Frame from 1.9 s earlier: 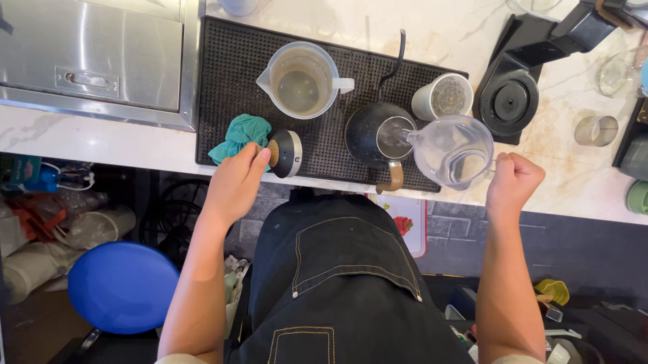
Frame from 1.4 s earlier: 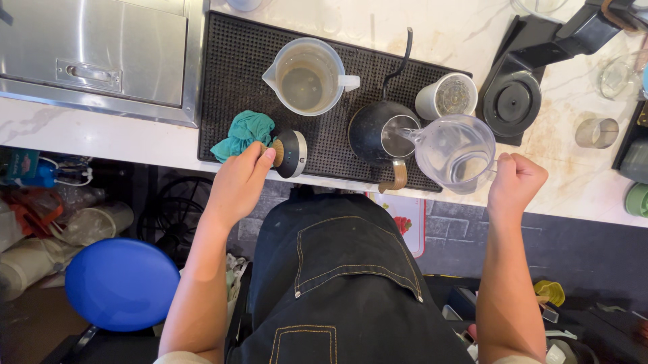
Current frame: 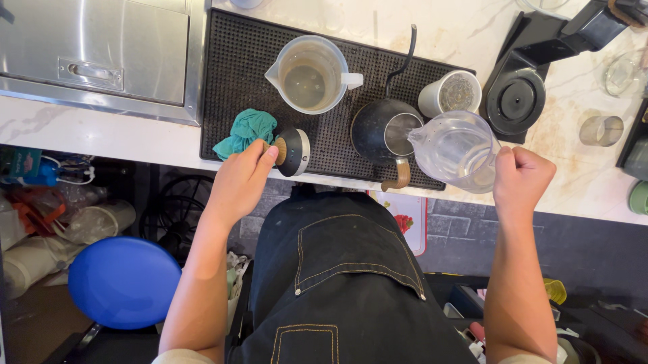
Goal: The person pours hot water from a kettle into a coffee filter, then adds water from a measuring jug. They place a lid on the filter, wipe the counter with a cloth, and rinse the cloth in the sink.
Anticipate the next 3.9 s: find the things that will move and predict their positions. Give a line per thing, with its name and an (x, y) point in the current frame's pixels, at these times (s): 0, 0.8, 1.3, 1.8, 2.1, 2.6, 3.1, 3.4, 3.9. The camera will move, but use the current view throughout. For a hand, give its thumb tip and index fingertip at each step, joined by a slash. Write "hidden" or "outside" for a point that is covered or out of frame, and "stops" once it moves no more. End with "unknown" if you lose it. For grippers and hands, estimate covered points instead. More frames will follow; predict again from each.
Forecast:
clear plastic pitcher: (457, 151) (460, 151) (460, 151) (461, 150) (475, 150) (446, 144) (453, 146) (452, 148) (465, 146)
black kettle lid with wooden knob: (292, 152) (294, 155) (295, 154) (299, 156) (311, 156) (321, 163) (319, 168) (317, 168) (355, 155)
left hand: (273, 149)/(264, 165) (275, 152)/(269, 165) (276, 153)/(268, 166) (284, 154)/(275, 167) (300, 156)/(291, 168) (315, 166)/(306, 176) (308, 171)/(301, 180) (306, 171)/(299, 179) (359, 161)/(338, 163)
right hand: (506, 150)/(506, 172) (507, 150)/(507, 176) (505, 149)/(508, 175) (515, 154)/(517, 179) (533, 165)/(525, 182) (504, 148)/(508, 174) (498, 148)/(505, 171) (497, 150)/(503, 173) (521, 163)/(522, 185)

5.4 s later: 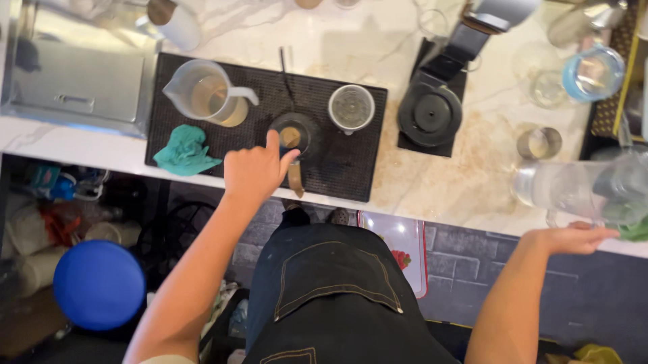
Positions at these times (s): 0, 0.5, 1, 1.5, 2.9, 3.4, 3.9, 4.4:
clear plastic pitcher: (577, 188) (554, 179) stops
black gooseneck kettle: (294, 136) (294, 136) (305, 142) (308, 226) outside outside outside outside
black kettle lid with wooden knob: (292, 134) (303, 133) (322, 134) (329, 230) outside outside outside outside
left hand: (295, 153)/(269, 145) (227, 209)/(230, 214) (288, 235)/(286, 242) (154, 228)/(158, 235) outside outside outside outside
right hand: (628, 230)/(595, 226) (338, 192)/(333, 181) (330, 170)/(323, 181) (345, 268)/(337, 272) outside outside outside outside

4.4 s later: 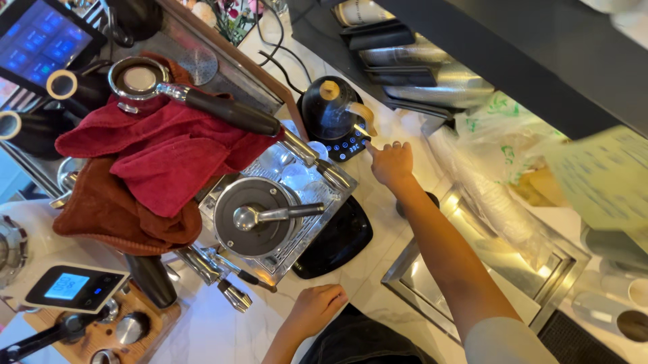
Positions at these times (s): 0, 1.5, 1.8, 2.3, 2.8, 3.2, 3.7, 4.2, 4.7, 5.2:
left hand: (346, 300)/(340, 301) outside outside outside outside outside outside outside outside outside
right hand: (375, 162)/(367, 140) outside outside outside outside outside outside outside outside outside

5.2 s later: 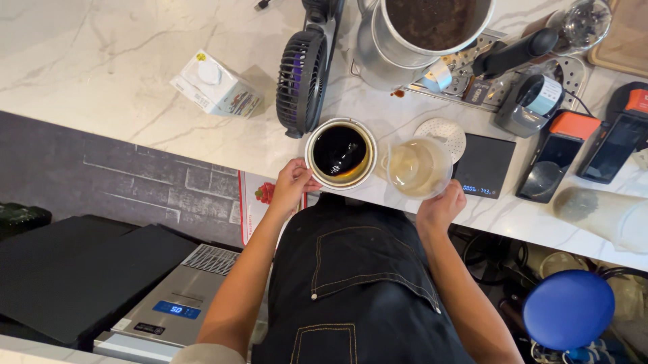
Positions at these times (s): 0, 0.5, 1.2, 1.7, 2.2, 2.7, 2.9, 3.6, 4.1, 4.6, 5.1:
translucent measuring jug: (417, 168) (416, 152) stops
round metal coffee filter lid: (341, 153) (339, 154) (336, 159) (331, 175) (345, 187) (395, 168) (434, 137) (476, 28) (470, 18) (468, 13) outside
left hand: (311, 169)/(311, 167) (311, 171)/(311, 168) (307, 174)/(308, 172) (301, 192)/(300, 191) (302, 191)/(304, 190) (334, 169)/(334, 169) (362, 144)/(365, 146) (413, 66)/(416, 67) (420, 62)/(425, 65) (425, 61)/(430, 66) (456, 73)/(467, 73)
right hand: (449, 183)/(443, 191) (452, 191)/(446, 188) (368, 178)/(365, 175) (367, 190)/(365, 190) (390, 206)/(387, 205) (452, 187)/(444, 187) (493, 149)/(482, 145) (540, 13)/(524, 16) outside outside outside

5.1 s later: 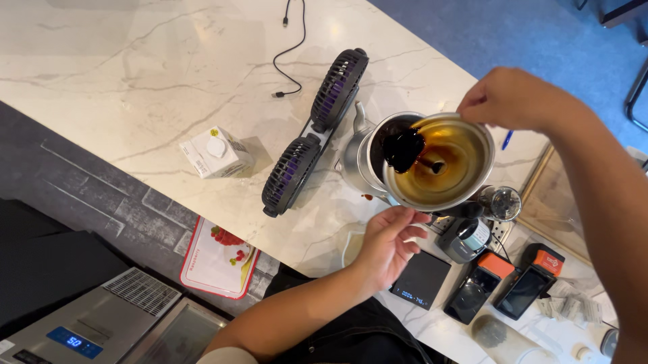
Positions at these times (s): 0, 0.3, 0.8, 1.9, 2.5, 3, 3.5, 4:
translucent measuring jug: (357, 253) (357, 253) (357, 253) (357, 253) (357, 253) (358, 247) (438, 267) (500, 241)
round metal coffee filter lid: (438, 162) (450, 156) (442, 202) (407, 166) (378, 152) (377, 154) (393, 163) (409, 159)
left hand: (407, 210)/(415, 213) (430, 215)/(440, 215) (439, 210)/(445, 216) (373, 173)/(369, 172) (334, 169)/(331, 168) (329, 169)/(327, 169) (346, 167)/(344, 167) (360, 162)/(359, 164)
right hand: (464, 118)/(465, 114) (449, 108)/(458, 95) (405, 130)/(407, 124) (431, 208)/(430, 210) (398, 272)/(396, 265) (381, 265)/(372, 277) (478, 290)/(461, 294) (555, 263)/(537, 284)

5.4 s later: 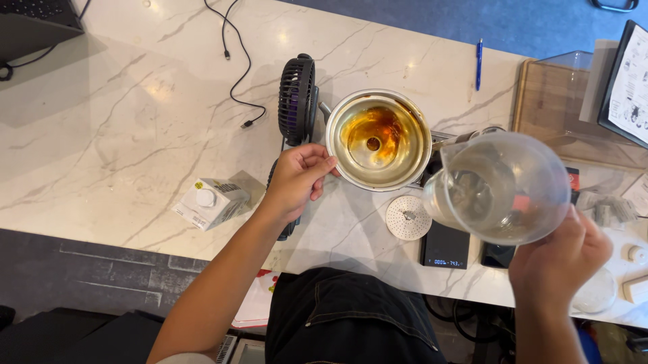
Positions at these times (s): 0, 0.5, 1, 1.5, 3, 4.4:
translucent measuring jug: (498, 189) (484, 215) (473, 219) (466, 212) (468, 244) (490, 253)
round metal coffee filter lid: (376, 141) (365, 143) (363, 146) (364, 147) (400, 159) (370, 203)
left hand: (334, 160)/(336, 161) (321, 152)/(319, 154) (321, 133)/(320, 135) (326, 120)/(326, 127) (386, 188)/(389, 185) (334, 239)/(338, 237)
right hand: (564, 209)/(540, 213) (534, 235)/(512, 247) (520, 236)/(499, 239) (508, 224)/(495, 217) (507, 259)/(487, 268) (529, 273)/(513, 279)

